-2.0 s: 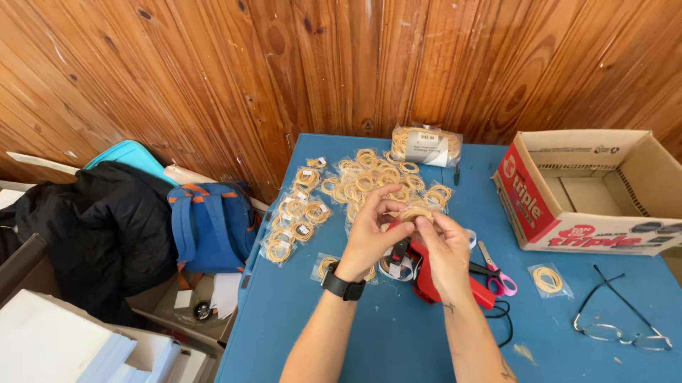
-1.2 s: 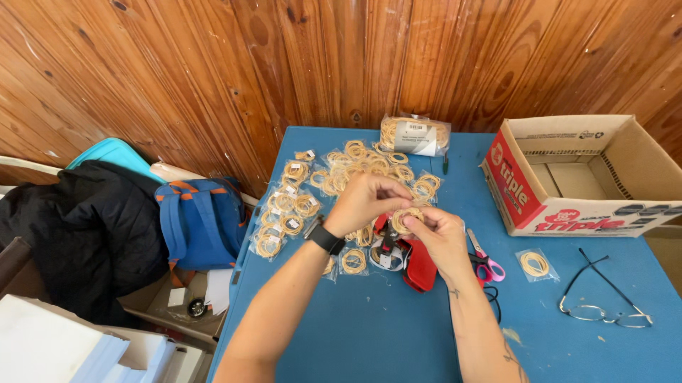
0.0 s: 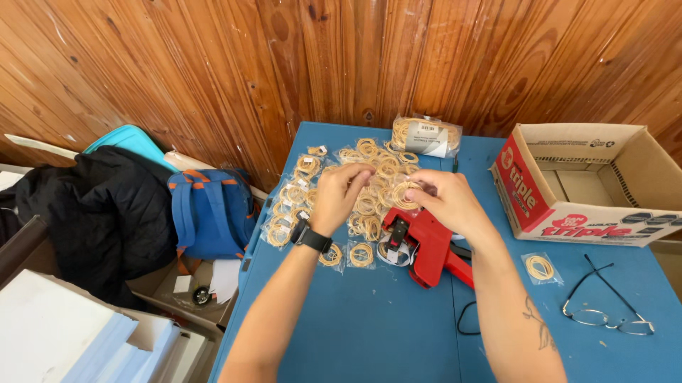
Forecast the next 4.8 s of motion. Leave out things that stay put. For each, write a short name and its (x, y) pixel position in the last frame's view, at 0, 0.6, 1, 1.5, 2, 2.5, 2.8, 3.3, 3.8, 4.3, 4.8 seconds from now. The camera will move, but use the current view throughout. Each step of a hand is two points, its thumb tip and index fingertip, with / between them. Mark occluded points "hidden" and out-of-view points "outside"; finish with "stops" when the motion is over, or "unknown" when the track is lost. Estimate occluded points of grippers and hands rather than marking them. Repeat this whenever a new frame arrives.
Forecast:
red price label gun: (427, 240) (427, 240) (427, 240) (427, 240) (427, 240) (427, 240) (427, 240) (425, 236) (429, 209) (424, 213) (410, 218)
small packet of rubber bands: (406, 194) (420, 196) (411, 194) (424, 189) (441, 153) (406, 171) (395, 192) (346, 177) (352, 177) (365, 180) (348, 176)
left hand: (368, 173)/(376, 171) (327, 150)/(316, 125) (407, 175)/(401, 184) (388, 174)/(396, 168) (429, 300)/(429, 314) (361, 173)/(367, 190) (392, 198)/(390, 175) (337, 182)/(335, 175) (339, 179)/(344, 165) (350, 182)/(355, 165) (359, 184)/(368, 168)
right hand: (409, 194)/(404, 183) (424, 196)/(425, 190) (416, 196)/(420, 192) (427, 190)/(429, 183) (445, 157)/(444, 152) (406, 175)/(406, 167) (393, 202)/(395, 174) (443, 276)/(458, 248) (438, 249)/(441, 250) (408, 258)/(414, 261) (404, 270)/(411, 240)

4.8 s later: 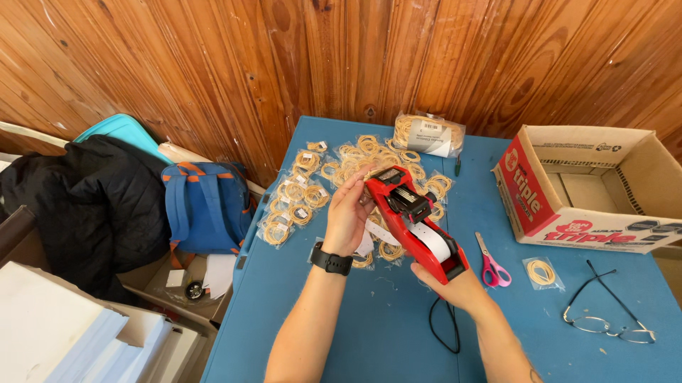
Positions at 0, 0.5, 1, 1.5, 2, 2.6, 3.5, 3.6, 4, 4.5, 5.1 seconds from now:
red price label gun: (416, 220) (454, 206) (498, 195) (494, 194) (460, 204) (398, 228) (417, 232) (417, 232) (417, 232) (401, 229) (405, 222)
small packet of rubber bands: (350, 173) (333, 168) (301, 176) (303, 181) stops
small packet of rubber bands: (330, 255) (330, 255) (330, 255) (330, 255) (328, 256) (355, 238) (452, 238) (467, 243) (554, 270) (539, 276) (539, 276)
small packet of rubber bands: (362, 259) (362, 259) (362, 259) (362, 259) (362, 259) (362, 259) (362, 259) (362, 259) (362, 259) (362, 259) (345, 248)
left hand: (361, 182)/(370, 166) (332, 170)/(326, 154) (301, 165)/(295, 154) (327, 199)/(328, 184) (331, 254)/(337, 236) (348, 232)/(358, 202) (420, 238)/(421, 229) (431, 242)/(432, 237) (387, 223)/(389, 213) (333, 219)/(332, 211) (349, 251)/(344, 241)
right hand: (405, 272)/(413, 241) (435, 251)/(439, 227) (477, 237)/(467, 222) (474, 236)/(465, 223) (454, 257)/(467, 247) (418, 268)/(428, 233) (434, 234)/(430, 220) (449, 238)/(448, 227) (554, 262)/(550, 259) (431, 288)/(449, 246) (426, 264)/(441, 240)

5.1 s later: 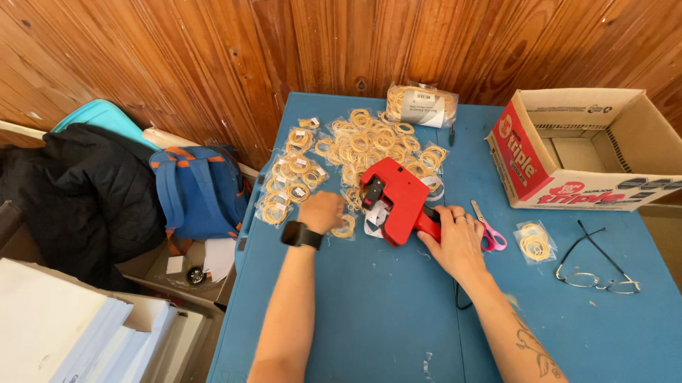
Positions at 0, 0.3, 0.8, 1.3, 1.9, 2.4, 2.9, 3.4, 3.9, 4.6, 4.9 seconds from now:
red price label gun: (401, 196) (399, 199) (399, 199) (399, 199) (399, 199) (399, 199) (399, 199) (399, 199) (402, 199) (464, 161) (430, 188)
small packet of rubber bands: (342, 226) (354, 210) (396, 195) (436, 174) (423, 182) (392, 201) (385, 210) (395, 199) (346, 169) (322, 147) (328, 145)
left hand: (346, 228)/(340, 218) (354, 210)/(353, 183) (342, 164)/(351, 166) (331, 157)/(343, 163) (322, 149)/(329, 145) (393, 185)/(393, 187) (401, 192)/(392, 198) (337, 150)/(310, 119) (348, 172)/(338, 138) (311, 150)/(316, 135) (311, 148)/(320, 131)
right hand: (423, 236)/(437, 211) (416, 216)/(423, 195) (402, 195)/(403, 186) (435, 180)/(439, 177) (422, 182)/(426, 179) (392, 207)/(402, 180) (386, 216)/(396, 198) (401, 202)/(410, 185) (417, 244)/(428, 210) (430, 206)/(434, 185) (386, 222)/(397, 200)

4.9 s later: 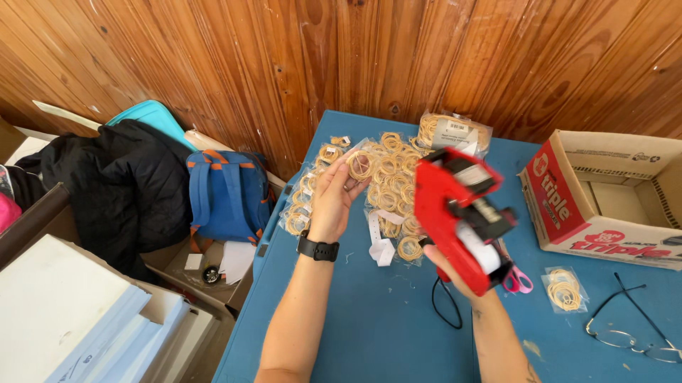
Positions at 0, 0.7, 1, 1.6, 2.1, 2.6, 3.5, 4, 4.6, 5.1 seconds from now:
red price label gun: (460, 218) (425, 220) (423, 221) (500, 206) (512, 204) (488, 211) (462, 214) (454, 216) (424, 251) (424, 251)
small packet of rubber bands: (361, 164) hidden hidden (311, 158) (311, 189) hidden hidden hidden hidden hidden
small packet of rubber bands: hidden hidden hidden hidden hidden hidden (371, 169) (369, 171) (400, 195) (443, 229)
left hand: (344, 165)/(356, 149) (374, 175)/(391, 162) (374, 176)/(391, 164) (312, 160)/(313, 146) (321, 192)/(322, 191) (386, 208)/(385, 183) (371, 176)/(356, 151) (371, 174)/(366, 167) (411, 195)/(402, 178) (449, 225)/(449, 223)
right hand: (411, 246)/(424, 226) (415, 247)/(421, 250) (414, 250)/(420, 255) (470, 240)/(469, 219) (478, 237)/(475, 220) (472, 243)/(486, 233) (466, 251)/(474, 238) (467, 255)/(469, 235) (449, 230)/(450, 210) (468, 214)/(458, 234)

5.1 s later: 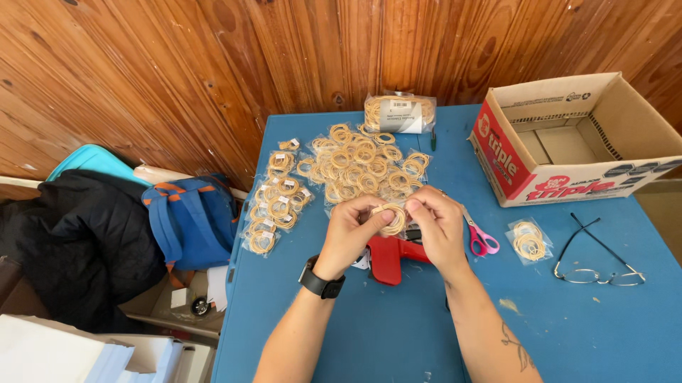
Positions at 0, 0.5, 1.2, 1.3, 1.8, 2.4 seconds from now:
small packet of rubber bands: (389, 218) (354, 199) (371, 203) (381, 205) (415, 155) (386, 176)
left hand: (394, 212)/(394, 210) (358, 192)/(356, 182) (379, 201)/(374, 188) (399, 212)/(394, 197) (258, 181)/(274, 197) (303, 175)/(306, 176)
right hand: (408, 198)/(404, 219) (455, 209)/(454, 204) (442, 187)/(428, 179) (391, 199)/(387, 194) (425, 141)/(427, 142) (393, 163)/(390, 160)

